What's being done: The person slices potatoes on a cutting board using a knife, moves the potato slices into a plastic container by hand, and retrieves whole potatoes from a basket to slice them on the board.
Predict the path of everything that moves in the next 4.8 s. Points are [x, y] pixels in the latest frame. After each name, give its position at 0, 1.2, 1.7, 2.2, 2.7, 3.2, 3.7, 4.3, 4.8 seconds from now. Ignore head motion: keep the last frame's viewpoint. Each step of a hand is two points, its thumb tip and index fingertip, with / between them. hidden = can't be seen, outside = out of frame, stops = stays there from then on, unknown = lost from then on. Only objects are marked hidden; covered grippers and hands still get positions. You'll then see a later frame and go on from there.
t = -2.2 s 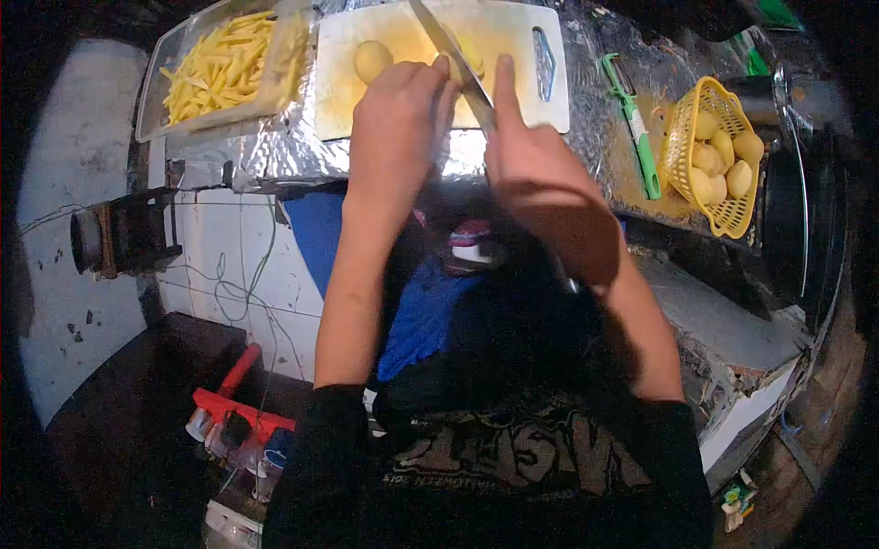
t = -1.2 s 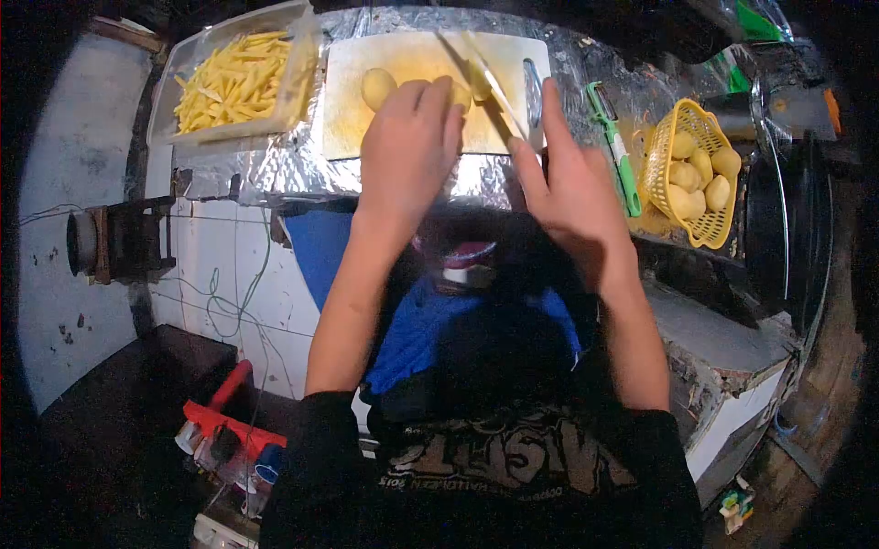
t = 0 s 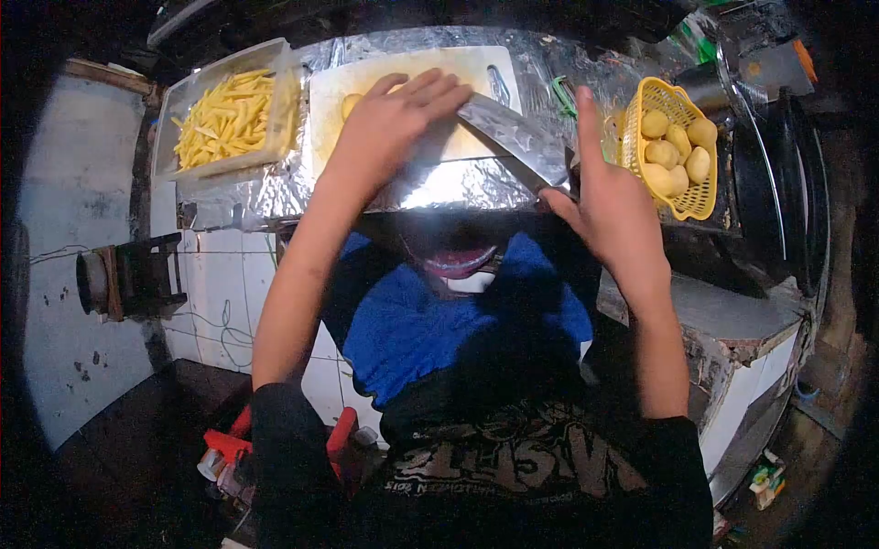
large kitchen knife: [519, 147] [571, 137] [564, 135] [567, 135] [545, 132] [521, 92] [494, 110] [474, 104] [478, 85]
peeled potato: hidden [392, 95] [427, 104] [348, 71] [370, 93] stops
small round peeled potato: [352, 106] hidden hidden hidden [377, 134] [358, 129] [465, 118] stops
left hand: [430, 121]/[465, 87] [373, 79]/[386, 64] [429, 109]/[433, 83] [411, 107]/[420, 95] [377, 157]/[355, 113] [377, 139]/[348, 105] [476, 143]/[456, 96] [465, 134]/[449, 103] [461, 133]/[448, 104]
right hand: [554, 196]/[587, 94] [607, 207]/[668, 131] [603, 206]/[662, 129] [605, 206]/[665, 133] [579, 200]/[613, 137] [548, 148]/[583, 93] [522, 183]/[520, 121] [500, 202]/[502, 130] [500, 175]/[506, 105]

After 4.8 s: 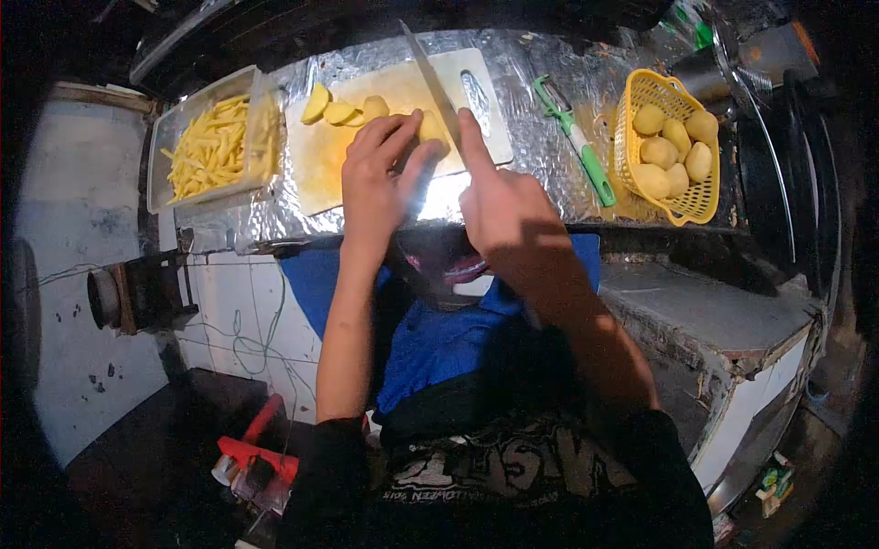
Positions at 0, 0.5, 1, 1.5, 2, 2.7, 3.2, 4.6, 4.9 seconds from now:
large kitchen knife: [442, 99] [420, 99] [439, 111] [421, 113] [418, 98] [416, 123] [406, 101] [427, 166] [483, 179]
small round peeled potato: [431, 129] [425, 125] [423, 129] [421, 131] [415, 131] [417, 136] [412, 135] hidden hidden
left hand: [432, 149]/[417, 119] [427, 148]/[416, 118] [425, 147]/[410, 121] [422, 144]/[411, 122] [421, 147]/[408, 123] [419, 147]/[410, 121] [416, 151]/[411, 127] [384, 162]/[409, 121] [361, 133]/[365, 97]
right hand: [472, 193]/[475, 116] [451, 181]/[450, 115] [465, 189]/[468, 119] [449, 191]/[445, 121] [432, 147]/[436, 87] [444, 204]/[444, 122] [422, 155]/[428, 98] [478, 235]/[455, 192] [548, 281]/[530, 234]

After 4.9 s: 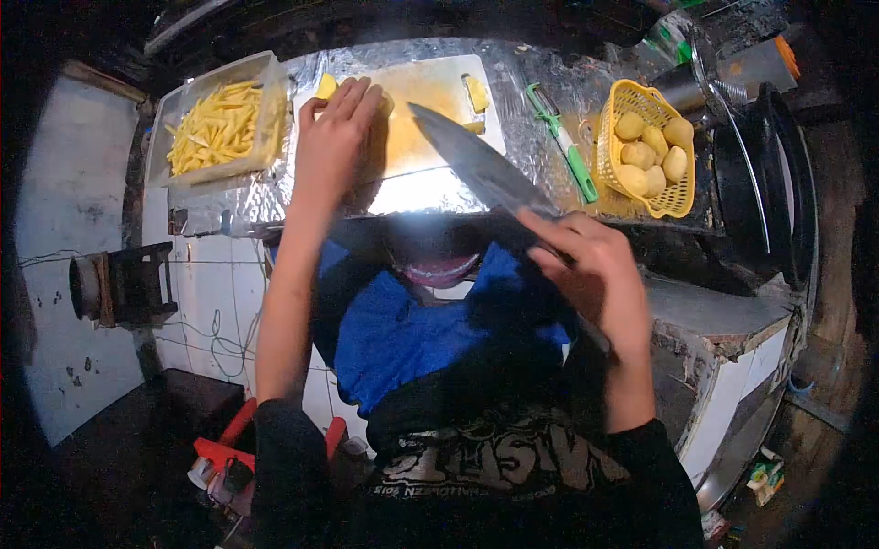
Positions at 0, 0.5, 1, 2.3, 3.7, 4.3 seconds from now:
large kitchen knife: [483, 165] [608, 139] [598, 136] [591, 139] [611, 158] [734, 161]
left hand: [369, 121]/[376, 88] [412, 144]/[430, 121] [374, 149]/[395, 121] [361, 102]/[366, 81] [427, 159]/[451, 128] [672, 157]/[663, 136]
right hand: [540, 259]/[525, 214] [622, 243]/[631, 197] [614, 242]/[624, 197] [609, 240]/[616, 197] [615, 234]/[624, 188] [693, 285]/[728, 229]

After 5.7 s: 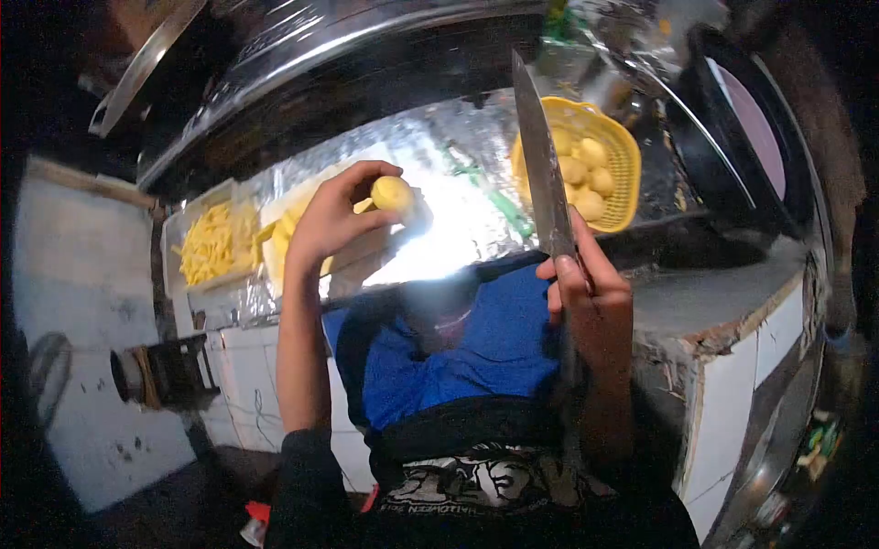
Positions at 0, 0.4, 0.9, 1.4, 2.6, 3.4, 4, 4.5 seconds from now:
large kitchen knife: [544, 172] [385, 203] [359, 205] [356, 208] [346, 213] [371, 209] [359, 203] [385, 205]
large oblong peeled potato: [391, 194] [340, 209] [341, 210] [340, 214] [346, 220] [355, 212] stops
peeled potato half: hidden hidden hidden hidden hidden [351, 178] [340, 199] [316, 201]
left hand: [397, 218]/[398, 172] [342, 220]/[344, 183] [344, 211]/[334, 189] [345, 210]/[336, 189] [343, 220]/[332, 202] [361, 212]/[343, 191] [351, 209]/[328, 176] [316, 215]/[318, 189]
right hand: [566, 257]/[569, 213] [426, 275]/[422, 225] [404, 279]/[398, 233] [391, 298]/[387, 236] [377, 270]/[372, 217] [407, 261]/[382, 218] [391, 255]/[365, 222] [409, 242]/[395, 201]

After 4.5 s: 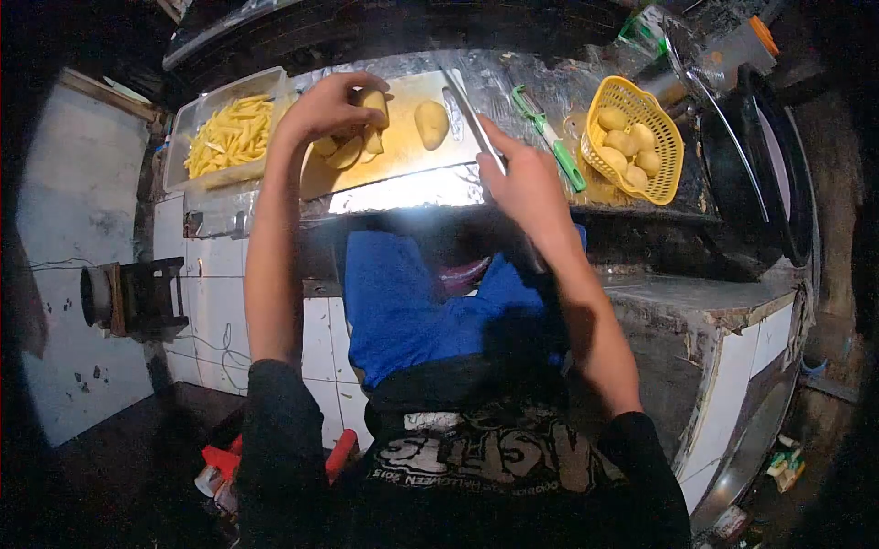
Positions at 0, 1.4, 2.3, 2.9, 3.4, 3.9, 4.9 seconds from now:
large kitchen knife: [470, 118] [450, 116] [443, 93] [426, 97] [428, 98] [422, 101] [410, 98]
large oblong peeled potato: [431, 124] [436, 117] [431, 113] [425, 115] [424, 123] [417, 123] [411, 127]
left hand: [374, 119]/[379, 95] [429, 128]/[423, 98] [422, 121]/[414, 102] [421, 119]/[413, 107] [417, 121]/[409, 107] stops
right hand: [486, 160]/[481, 118] [467, 205]/[475, 141] [441, 170]/[458, 109] [432, 178]/[445, 122] [443, 170]/[451, 112] [429, 168]/[440, 116] [425, 166]/[432, 113]

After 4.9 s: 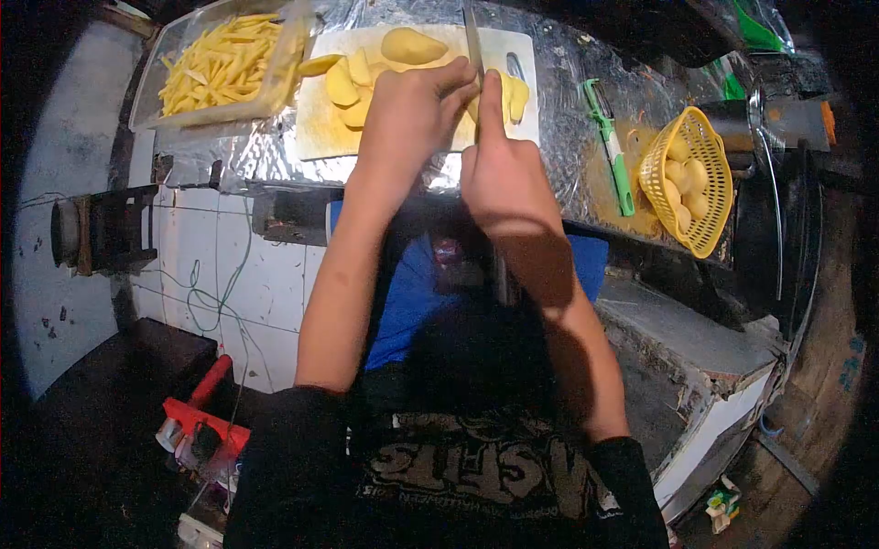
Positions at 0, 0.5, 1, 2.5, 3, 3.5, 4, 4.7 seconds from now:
large kitchen knife: [475, 58] [498, 58] [479, 67] [462, 59] [461, 38] [531, 60] [628, 87] [617, 82]
left hand: [473, 90]/[468, 69] [472, 90]/[465, 70] [469, 91]/[462, 69] [458, 88]/[459, 75] [457, 93]/[462, 75] [462, 90]/[457, 72] [511, 136]/[536, 113] [510, 102]/[514, 72]
right hand: [475, 150]/[497, 84] [502, 136]/[529, 65] [483, 159]/[505, 84] [472, 143]/[491, 70] [462, 117]/[485, 53] [547, 144]/[561, 71] [626, 174]/[645, 112] [613, 168]/[634, 105]

